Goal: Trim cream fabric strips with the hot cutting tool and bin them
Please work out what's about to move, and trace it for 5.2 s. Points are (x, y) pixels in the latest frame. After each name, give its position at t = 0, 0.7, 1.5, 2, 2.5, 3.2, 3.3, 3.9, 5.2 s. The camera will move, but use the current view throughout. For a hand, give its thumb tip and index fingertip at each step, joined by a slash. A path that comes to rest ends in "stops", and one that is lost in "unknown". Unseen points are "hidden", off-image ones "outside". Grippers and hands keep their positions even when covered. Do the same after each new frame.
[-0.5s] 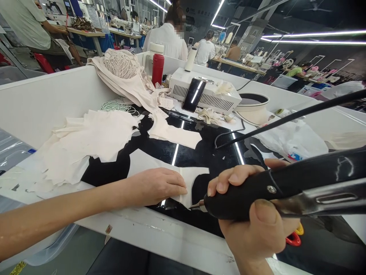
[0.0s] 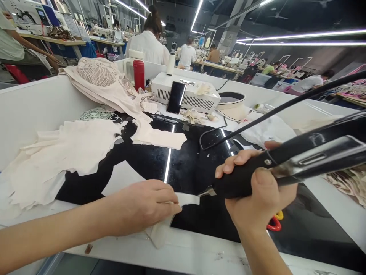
black hot cutting tool: (292, 163) (303, 165) (303, 167) (309, 177) (307, 168) (289, 181) (287, 181) (284, 182) (283, 178)
left hand: (171, 210)/(181, 213) (188, 204)/(193, 202) (187, 202)/(192, 203) (185, 202)/(193, 204) (182, 205)/(190, 203) (172, 202)/(178, 211) (172, 202)/(178, 212) (172, 203)/(183, 208) (173, 204)/(182, 209)
right hand: (249, 162)/(267, 145) (250, 171)/(267, 151) (247, 172)/(263, 153) (253, 183)/(268, 161) (249, 177)/(265, 156) (252, 180)/(268, 158) (252, 180)/(269, 159) (251, 181)/(271, 159) (247, 176)/(265, 156)

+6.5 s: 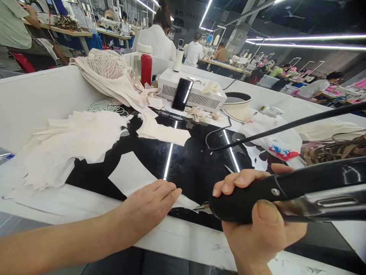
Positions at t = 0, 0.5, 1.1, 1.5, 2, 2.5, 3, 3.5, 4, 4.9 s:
black hot cutting tool: (292, 194) (294, 201) (292, 214) (289, 222) (270, 180) (264, 177) (265, 178) (265, 176) (265, 178) (253, 177)
left hand: (161, 197)/(181, 193) (156, 195)/(173, 200) (175, 214)/(174, 207) (177, 233)/(181, 208) (170, 234)/(183, 206) (171, 235)/(184, 207) (169, 232)/(182, 207) (167, 228)/(181, 208) (168, 227)/(182, 207) (172, 223)/(177, 203)
right hand: (255, 191)/(274, 169) (255, 198)/(279, 175) (252, 206)/(280, 182) (258, 209)/(285, 184) (238, 177)/(259, 157) (235, 179)/(254, 156) (230, 178)/(252, 156) (227, 178)/(251, 156) (229, 178)/(250, 157) (219, 175)/(243, 156)

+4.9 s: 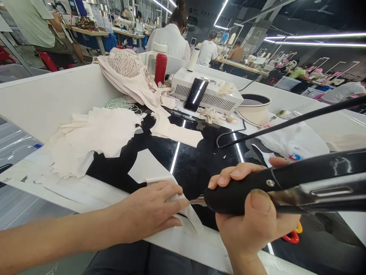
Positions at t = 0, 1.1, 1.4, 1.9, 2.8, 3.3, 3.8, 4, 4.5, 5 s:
black hot cutting tool: (286, 186) (276, 189) (273, 181) (271, 171) (316, 216) (304, 210) (303, 211) (305, 210) (301, 210) (286, 207)
cream fabric piece: (164, 181) (166, 181) (166, 182) (167, 182) (169, 189) (168, 191) (162, 192) (162, 189) (163, 184) (161, 183)
left hand: (182, 222)/(188, 204) (176, 228)/(185, 207) (176, 230)/(186, 209) (176, 232)/(186, 209) (168, 188)/(167, 195) (171, 193)/(166, 197) (190, 226)/(191, 225) (187, 220)/(192, 218) (180, 207)/(189, 206) (180, 207)/(186, 205)
right hand: (245, 180)/(271, 162) (250, 184)/(275, 163) (241, 175)/(264, 157) (233, 168)/(256, 152) (305, 221)/(310, 180) (276, 210)/(291, 179) (277, 210)/(293, 179) (276, 210)/(293, 179) (279, 213)/(293, 178) (278, 209)/(287, 175)

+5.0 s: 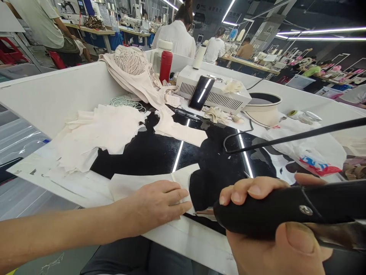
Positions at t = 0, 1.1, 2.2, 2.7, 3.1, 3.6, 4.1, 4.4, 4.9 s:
black hot cutting tool: (300, 214) (297, 195) (291, 196) (285, 199) (280, 192) (281, 187) (283, 185) (284, 182) (280, 182)
cream fabric piece: (164, 182) (164, 187) (165, 212) (166, 217) (166, 218) (166, 224) (167, 231) (168, 232) (168, 217)
left hand: (183, 207)/(189, 205) (182, 215)/(192, 210) (176, 198)/(183, 198) (177, 207)/(185, 201) (176, 209)/(185, 203) (178, 215)/(186, 207) (181, 222)/(189, 212) (182, 223)/(186, 212) (171, 185)/(186, 194)
right hand: (291, 216)/(302, 179) (266, 186)/(293, 167) (265, 194)/(288, 167) (269, 194)/(291, 168) (263, 189)/(289, 163) (253, 181)/(286, 159) (252, 177)/(283, 156) (250, 174)/(278, 157) (250, 177)/(276, 157)

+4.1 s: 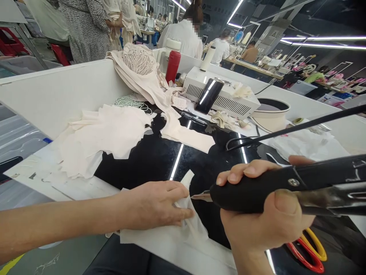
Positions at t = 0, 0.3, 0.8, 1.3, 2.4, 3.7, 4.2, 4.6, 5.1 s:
black hot cutting tool: (295, 189) (297, 187) (293, 186) (289, 191) (264, 165) outside stops
cream fabric piece: (170, 229) (172, 231) (173, 215) (171, 214) (159, 207) (201, 221) (200, 193) (184, 139) (180, 130)
left hand: (184, 222)/(192, 212) (185, 222)/(189, 211) (174, 185)/(189, 194) (166, 185)/(181, 197) (165, 186)/(179, 194) (197, 178)/(191, 180) (185, 157)/(177, 152) unknown
right hand: (264, 180)/(293, 161) (262, 177)/(289, 162) (262, 180)/(287, 161) (263, 185)/(289, 163) (242, 160)/(265, 144) (215, 188)/(216, 174) (188, 164)/(184, 173) (201, 147)/(193, 150) (206, 137)/(195, 130)

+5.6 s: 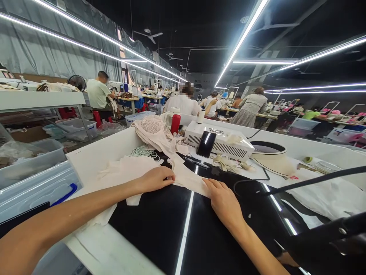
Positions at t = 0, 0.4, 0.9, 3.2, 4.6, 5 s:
cream fabric piece: hidden (133, 183) (136, 181) (187, 209) (189, 256) (187, 257)
left hand: (174, 182)/(175, 184) (156, 162)/(154, 163) (148, 160)/(145, 160) (174, 195)/(174, 200) (178, 251)/(187, 249) (178, 249)/(188, 246)
right hand: (219, 194)/(203, 182) (214, 197)/(198, 188) (196, 207)/(185, 202) (201, 211)/(199, 200) outside/(202, 255) outside

